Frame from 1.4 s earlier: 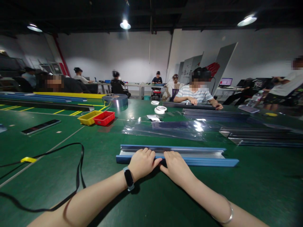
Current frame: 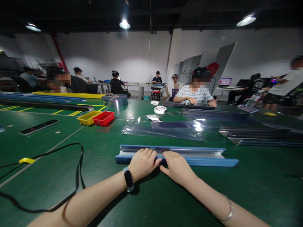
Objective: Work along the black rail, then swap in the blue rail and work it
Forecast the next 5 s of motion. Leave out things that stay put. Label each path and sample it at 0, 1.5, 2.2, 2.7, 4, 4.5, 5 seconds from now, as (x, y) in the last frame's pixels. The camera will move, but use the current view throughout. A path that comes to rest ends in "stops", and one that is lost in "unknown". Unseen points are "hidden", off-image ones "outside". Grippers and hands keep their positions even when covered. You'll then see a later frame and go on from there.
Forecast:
blue metal channel rail: (174, 156) (169, 157) stops

